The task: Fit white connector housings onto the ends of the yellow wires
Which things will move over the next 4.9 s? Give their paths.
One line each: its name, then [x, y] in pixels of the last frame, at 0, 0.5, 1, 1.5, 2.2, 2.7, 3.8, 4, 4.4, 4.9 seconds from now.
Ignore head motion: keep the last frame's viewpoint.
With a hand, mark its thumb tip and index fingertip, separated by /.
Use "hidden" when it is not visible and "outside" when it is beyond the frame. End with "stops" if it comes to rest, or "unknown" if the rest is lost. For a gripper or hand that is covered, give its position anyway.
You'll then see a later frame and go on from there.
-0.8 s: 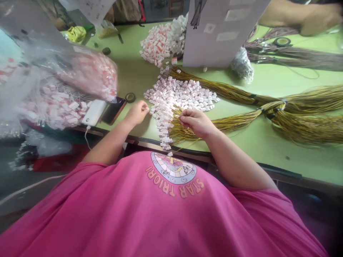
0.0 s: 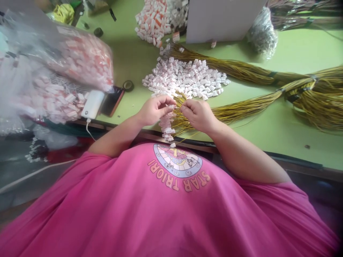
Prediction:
white connector housing: hidden hidden hidden hidden [147, 81] [162, 89] [176, 108] [178, 111] [178, 110] hidden
left hand: [175, 109]/[175, 105] [175, 111]/[176, 110] [177, 113]/[177, 111] [177, 112]/[177, 112] [146, 86]/[145, 82] [160, 92]/[161, 89] [176, 111]/[177, 108] [177, 114]/[178, 111] [177, 113]/[178, 113] [141, 93]/[144, 89]
right hand: [181, 108]/[183, 115] [181, 111]/[185, 117] [179, 111]/[182, 117] [179, 111]/[179, 115] [185, 111]/[184, 105] [180, 111]/[181, 109] [184, 113]/[183, 119] [183, 113]/[180, 118] [182, 114]/[179, 120] [198, 125]/[199, 115]

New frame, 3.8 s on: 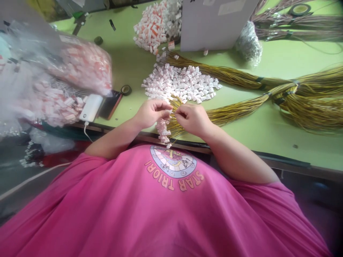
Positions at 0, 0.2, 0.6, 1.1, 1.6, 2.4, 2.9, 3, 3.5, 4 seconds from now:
black tape roll: [126, 90] [126, 90] [126, 90] [126, 90] [127, 90] [152, 104] [183, 111] [191, 111] [195, 118] [202, 120]
yellow wire bundle with white connectors: [226, 114] [226, 114] [226, 114] [226, 113] [225, 112] [224, 114] [236, 120] stops
left hand: [171, 113]/[172, 111] [172, 116]/[173, 114] [172, 115]/[174, 115] [138, 97]/[141, 94] [127, 96]/[129, 92] [146, 101]/[154, 100] [184, 102]/[186, 111] [188, 103]/[191, 109] [190, 120]/[192, 118] [193, 120]/[190, 123]
right hand: [179, 115]/[178, 121] [177, 115]/[175, 120] [177, 116]/[174, 122] [193, 127]/[194, 118] [193, 116]/[195, 115] [193, 120]/[194, 118] [189, 122]/[188, 118] [198, 114]/[198, 122] [195, 117]/[193, 121] [191, 125]/[191, 128]

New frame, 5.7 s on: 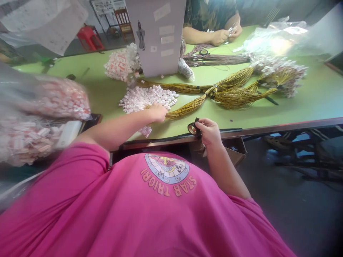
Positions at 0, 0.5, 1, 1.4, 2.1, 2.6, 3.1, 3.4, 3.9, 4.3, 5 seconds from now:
black tape roll: [194, 128] [191, 128] [167, 93] [172, 103] [169, 106] [164, 102] [170, 94] [169, 96] [169, 100] [165, 105] [168, 99]
yellow wire bundle with white connectors: [181, 111] [177, 89] [185, 87] [175, 85] [174, 93] [178, 92] [184, 98] [179, 103] [168, 106] [179, 96] [179, 97]
left hand: [160, 119]/[162, 119] [155, 96]/[161, 93] [158, 100]/[163, 86] [158, 96]/[160, 94] [165, 95]/[161, 103] [162, 91]/[161, 89] [169, 110]/[171, 94] [163, 112]/[170, 91] [164, 111]/[164, 90] [163, 99]/[166, 96] [163, 108]/[166, 86]
right hand: [194, 122]/[198, 123] [190, 120]/[193, 121] [173, 80]/[174, 84] [168, 91]/[171, 93] [166, 107]/[167, 104] [159, 96]/[160, 93] [170, 110]/[170, 101] [178, 102]/[181, 91] [166, 101]/[169, 92] [163, 107]/[165, 107] [173, 98]/[175, 95]

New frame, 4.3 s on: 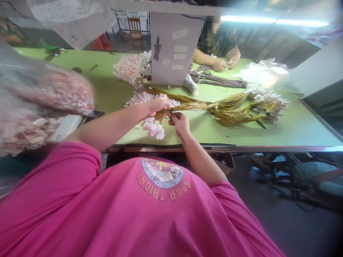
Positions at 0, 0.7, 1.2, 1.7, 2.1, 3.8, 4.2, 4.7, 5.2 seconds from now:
black tape roll: [172, 114] [176, 109] [167, 119] [148, 146] [164, 132] [120, 95] [116, 98] stops
yellow wire bundle with white connectors: [184, 107] [183, 108] [183, 109] [181, 100] [186, 100] [250, 118] stops
yellow wire bundle with bare terminals: [177, 96] [177, 96] [177, 96] hidden hidden [184, 94] [189, 85] [188, 88] [181, 85]
left hand: [172, 108]/[174, 106] [171, 117]/[177, 97] [172, 110]/[170, 110] [167, 98]/[168, 98] [183, 92]/[194, 86] [126, 100]/[123, 93] [175, 94]/[180, 78] [164, 92]/[165, 90] [156, 81]/[158, 77]
right hand: [170, 115]/[171, 116] [185, 109]/[185, 107] [169, 115]/[168, 117] [157, 148]/[155, 148] [181, 113]/[191, 94] [197, 102]/[195, 101] [196, 96]/[197, 96] [200, 96]/[201, 95] [191, 95]/[190, 88]

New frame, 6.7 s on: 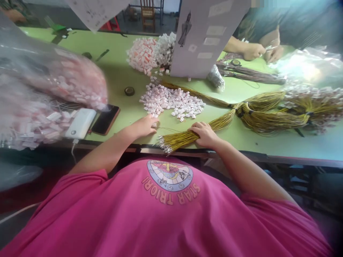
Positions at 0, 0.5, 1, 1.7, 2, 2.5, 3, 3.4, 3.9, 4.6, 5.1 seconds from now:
white connector housing: hidden [159, 121] [163, 117] [166, 122] [166, 123] hidden hidden hidden hidden hidden hidden
white connector housing: hidden hidden hidden hidden hidden hidden [160, 117] [163, 118] [168, 119] stops
left hand: [157, 131]/[159, 124] [158, 121]/[159, 122] [166, 121]/[165, 117] [168, 125]/[167, 122] [169, 125]/[167, 123] [159, 123]/[158, 121] [162, 114]/[162, 117] [166, 114]/[164, 117] [168, 120]/[165, 120] [171, 121]/[167, 120] [169, 120]/[166, 118]
right hand: [196, 139]/[188, 132] [168, 126]/[167, 126] [174, 119]/[172, 120] [170, 122]/[170, 127] [169, 122]/[169, 127] [170, 133]/[168, 134] [169, 127]/[169, 127] [172, 121]/[170, 124] [172, 121]/[175, 126] [168, 120]/[170, 125] [172, 120]/[172, 123]

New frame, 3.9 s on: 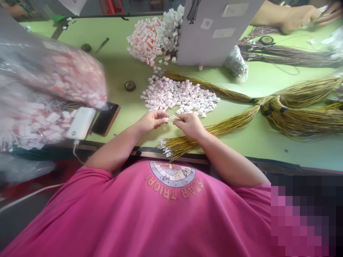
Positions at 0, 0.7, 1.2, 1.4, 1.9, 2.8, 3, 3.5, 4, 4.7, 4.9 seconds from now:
left hand: [170, 122]/[168, 120] [174, 122]/[170, 120] [171, 121]/[168, 118] [172, 123]/[168, 119] [169, 119]/[168, 115] [167, 116]/[163, 117] [169, 118]/[168, 117] [168, 118]/[168, 115] [171, 121]/[168, 118] [172, 122]/[171, 121] [154, 108]/[154, 104]
right hand: [175, 122]/[179, 127] [171, 121]/[173, 126] [176, 121]/[175, 124] [176, 121]/[176, 125] [178, 113]/[177, 117] [176, 119]/[178, 123] [176, 120]/[179, 124] [177, 120]/[179, 124] [176, 121]/[177, 126] [172, 121]/[174, 126] [178, 114]/[176, 116]

